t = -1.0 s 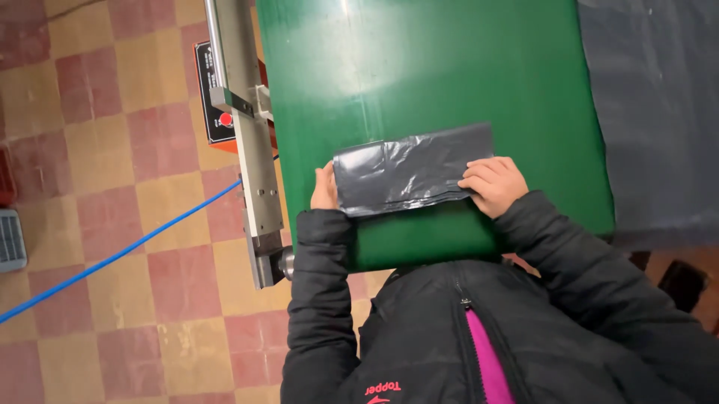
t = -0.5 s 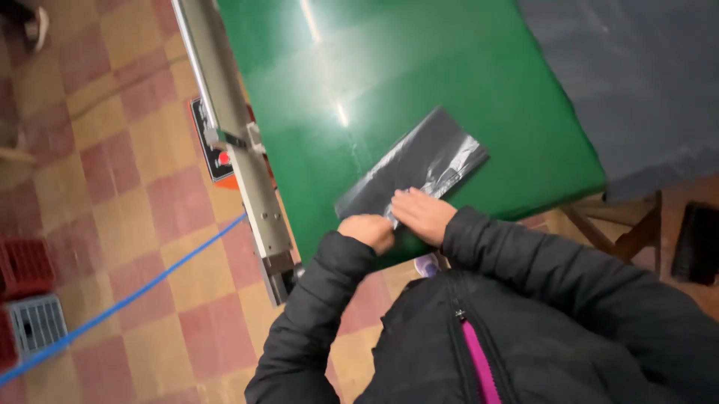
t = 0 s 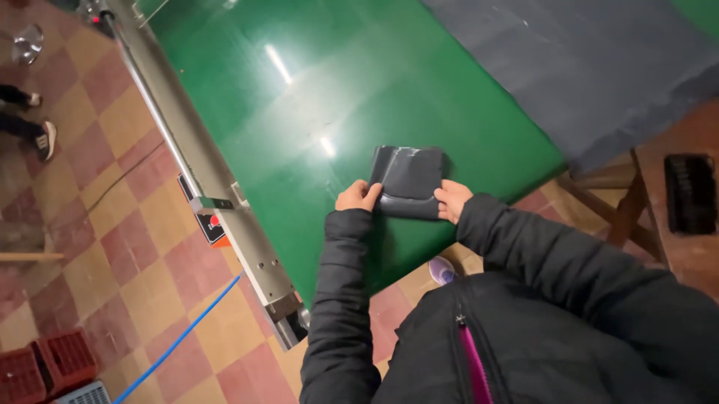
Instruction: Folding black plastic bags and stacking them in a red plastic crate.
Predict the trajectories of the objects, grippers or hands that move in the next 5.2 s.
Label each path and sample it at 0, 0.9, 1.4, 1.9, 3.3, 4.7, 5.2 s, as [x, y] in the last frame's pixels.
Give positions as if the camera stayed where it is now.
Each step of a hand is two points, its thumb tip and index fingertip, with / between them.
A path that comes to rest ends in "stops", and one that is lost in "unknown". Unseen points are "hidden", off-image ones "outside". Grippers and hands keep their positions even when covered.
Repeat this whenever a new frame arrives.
black plastic bag: [407, 182] [397, 171] [397, 171] [397, 171] [397, 171] [370, 192] [498, 180]
black plastic bag: [573, 67] [569, 62] [510, 69] [521, 68] [565, 78] [365, 176] [510, 172]
left hand: [377, 185]/[368, 188] [594, 134]/[617, 116] [439, 59]/[431, 68] [454, 37]/[438, 32] [520, 60]/[523, 90] [352, 175]/[337, 171] [473, 170]/[480, 146]
right hand: [433, 192]/[426, 187] [698, 125]/[694, 108] outside [521, 9]/outside [589, 102]/[580, 104] [377, 177]/[380, 141] [510, 179]/[512, 152]

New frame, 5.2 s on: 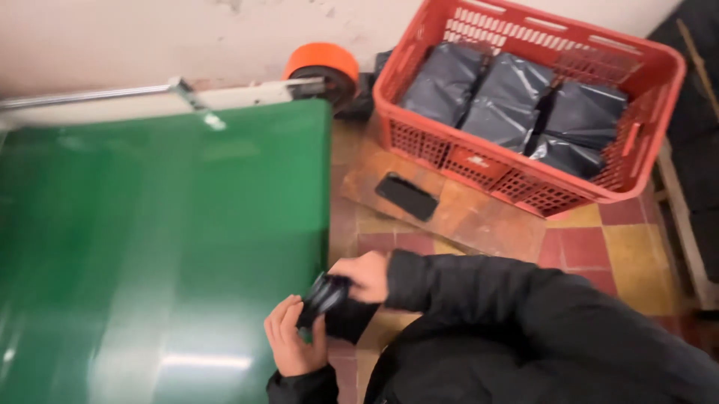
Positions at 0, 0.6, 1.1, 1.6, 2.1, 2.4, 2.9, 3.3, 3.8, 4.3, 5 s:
black plastic bag: [335, 312] [433, 93] [478, 70] hidden hidden hidden hidden hidden hidden hidden hidden
black plastic bag: [333, 305] [434, 85] [477, 67] hidden hidden hidden hidden hidden hidden hidden hidden
black plastic bag: hidden hidden outside outside outside outside [270, 393] [263, 377] [260, 379] [259, 394] [294, 367]
left hand: [313, 321]/[296, 307] [367, 339]/[350, 332] [380, 316]/[369, 322] [402, 385]/[373, 397] outside outside outside outside outside outside outside
right hand: [348, 288]/[329, 270] [450, 87]/[458, 83] [443, 93]/[434, 78] [408, 348]/[365, 343] [403, 383]/[353, 393] [394, 369]/[366, 375] [258, 366]/[251, 365] [181, 364]/[179, 359] [195, 360]/[187, 357] [267, 388]/[260, 399] [340, 394]/outside

